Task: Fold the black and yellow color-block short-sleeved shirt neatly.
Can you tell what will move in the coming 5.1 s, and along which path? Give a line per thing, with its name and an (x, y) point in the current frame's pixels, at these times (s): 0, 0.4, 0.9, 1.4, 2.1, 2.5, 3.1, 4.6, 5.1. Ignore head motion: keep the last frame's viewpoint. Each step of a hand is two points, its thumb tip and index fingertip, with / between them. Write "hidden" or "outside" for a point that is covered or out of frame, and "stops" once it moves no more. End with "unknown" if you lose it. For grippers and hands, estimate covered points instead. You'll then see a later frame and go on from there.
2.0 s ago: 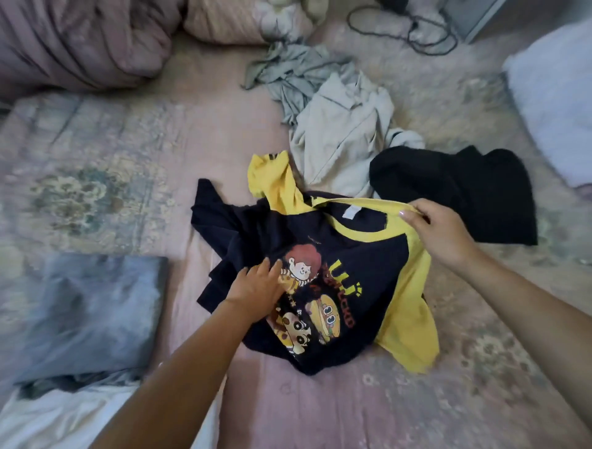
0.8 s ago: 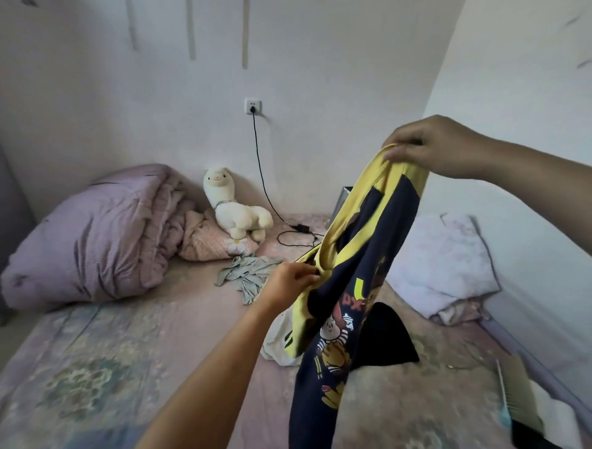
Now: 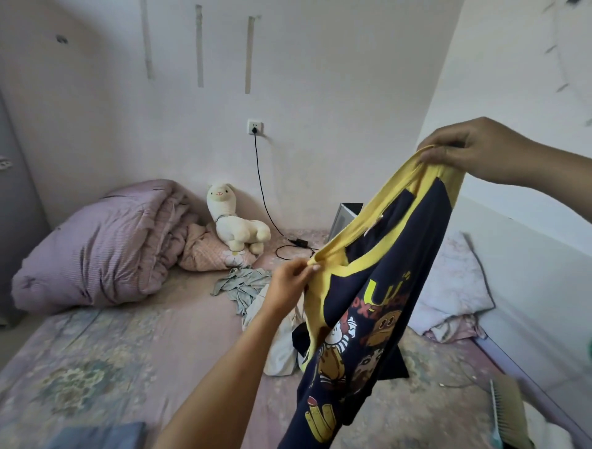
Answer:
black and yellow T-shirt: (365, 310) (387, 309) (391, 292) (396, 332) (389, 410) outside (318, 430) (294, 416) (294, 415)
left hand: (316, 267)/(316, 275) (302, 162)/(300, 168) (335, 74)/(323, 85) (312, 149)/(287, 148) (295, 263)/(284, 273) (294, 393)/(283, 403) (239, 379)/(238, 377) (287, 442)/(281, 424) outside
right hand: (419, 155)/(413, 160) (496, 146)/(488, 165) (516, 146)/(548, 160) (518, 159)/(491, 165) (467, 268)/(455, 270) unknown

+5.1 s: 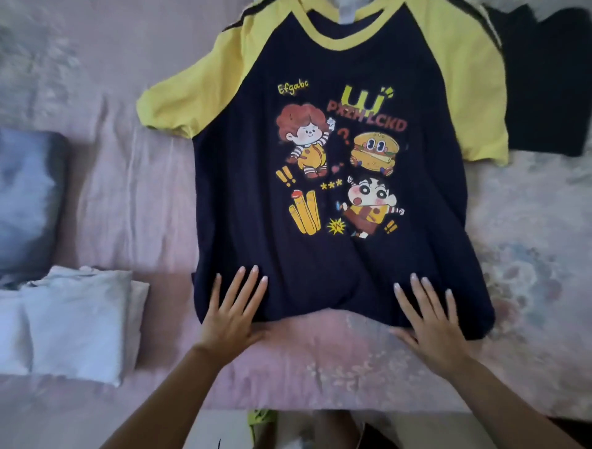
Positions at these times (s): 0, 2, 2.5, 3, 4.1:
black and yellow T-shirt: (333, 176) (346, 168) (335, 165) (340, 204) (333, 212)
left hand: (258, 330)/(257, 283) (163, 276)/(186, 249) unknown
right hand: (388, 320)/(395, 286) (526, 259)/(508, 228) (553, 142)/(535, 126) outside/(565, 332) (514, 367)/(510, 375)

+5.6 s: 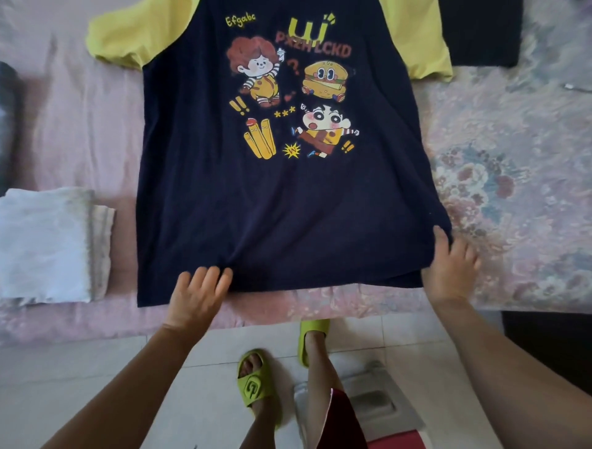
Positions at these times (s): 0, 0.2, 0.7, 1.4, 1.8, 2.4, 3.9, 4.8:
black and yellow T-shirt: (287, 125) (287, 128) (284, 114) (286, 129) (291, 144) (295, 146) (294, 134) (248, 70)
left hand: (205, 285)/(218, 270) (205, 276)/(212, 272) (156, 257)/(163, 243) (98, 330)/(116, 314) (107, 363)/(133, 323) unknown
right hand: (435, 271)/(440, 237) (451, 263)/(452, 242) (478, 269)/(473, 245) (491, 306)/(474, 291) (469, 296)/(465, 287) (470, 304)/(460, 292) (286, 147)/(287, 125) (130, 42)/(132, 43)

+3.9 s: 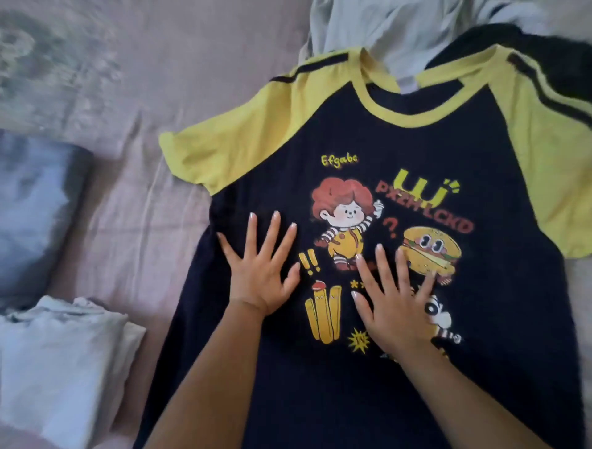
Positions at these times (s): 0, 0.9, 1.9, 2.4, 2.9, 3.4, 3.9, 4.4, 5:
black and yellow T-shirt: (375, 278) (341, 213) (359, 245) (327, 242) (298, 216) (330, 220) (349, 234) (331, 222) (370, 249)
left hand: (293, 261)/(288, 225) (296, 264)/(291, 224) (243, 199)/(238, 194) (225, 180)/(209, 170) (145, 141)/(154, 134) (156, 89)/(151, 81) (182, 78)/(170, 76) (222, 36)/(216, 40) (268, 223)/(265, 173)
right hand: (360, 289)/(367, 257) (215, 150)/(216, 150) (277, 180)/(279, 164) (233, 25)/(233, 33) (159, 25)/(141, 27) (283, 74)/(286, 75) (288, 79)/(294, 51) (286, 62)/(275, 82) (343, 131)/(354, 131)

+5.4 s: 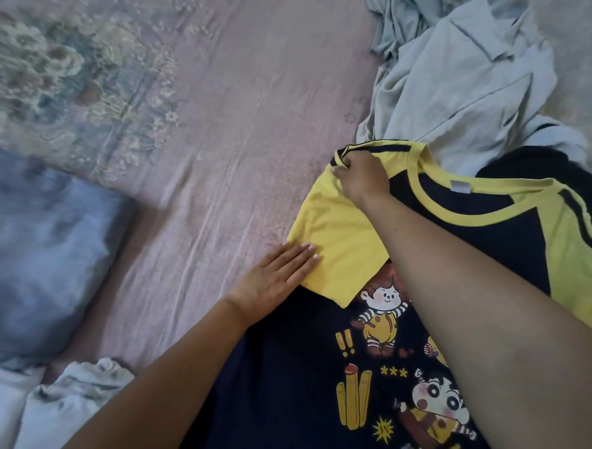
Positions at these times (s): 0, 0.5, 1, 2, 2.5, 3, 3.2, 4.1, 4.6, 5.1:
black and yellow T-shirt: (402, 343) (408, 341) (405, 340) (417, 355) (405, 349) (455, 364) (432, 358) (428, 356) (400, 350) (398, 353)
left hand: (288, 283)/(313, 257) (327, 283)/(349, 255) (332, 314)/(361, 285) (431, 300)/(434, 259) (462, 303)/(457, 264) (504, 222)/(483, 247) (496, 249)/(461, 260) (466, 315)/(479, 318) (439, 312)/(423, 302) (439, 319)/(415, 293)
right hand: (338, 160)/(348, 175) (374, 215)/(386, 219) (360, 183)/(368, 180) (557, 311)/(590, 283) outside/(583, 337) (500, 367)/(506, 359) (486, 379)/(486, 385) (584, 228)/outside (548, 210)/(546, 216) (582, 204)/(580, 210)

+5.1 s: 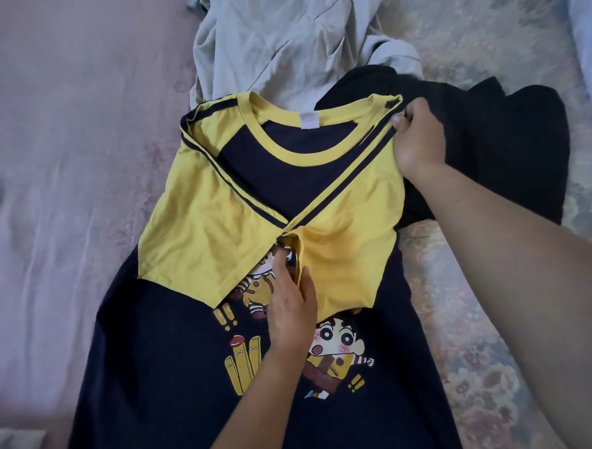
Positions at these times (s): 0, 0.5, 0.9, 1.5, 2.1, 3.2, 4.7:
black and yellow T-shirt: (268, 310) (276, 310) (287, 306) (298, 296) (284, 304) (280, 307) (292, 344)
left hand: (301, 265)/(277, 248) (301, 214)/(293, 209) (356, 178)/(335, 173) (373, 109)/(369, 116) (309, 198)/(294, 202) (286, 226)/(279, 200) (373, 322)/(363, 323)
right hand: (405, 113)/(404, 120) (413, 179)/(414, 194) (361, 300)/(349, 310) (366, 316)/(351, 317) (324, 309)/(316, 323) (309, 328)/(306, 341) outside

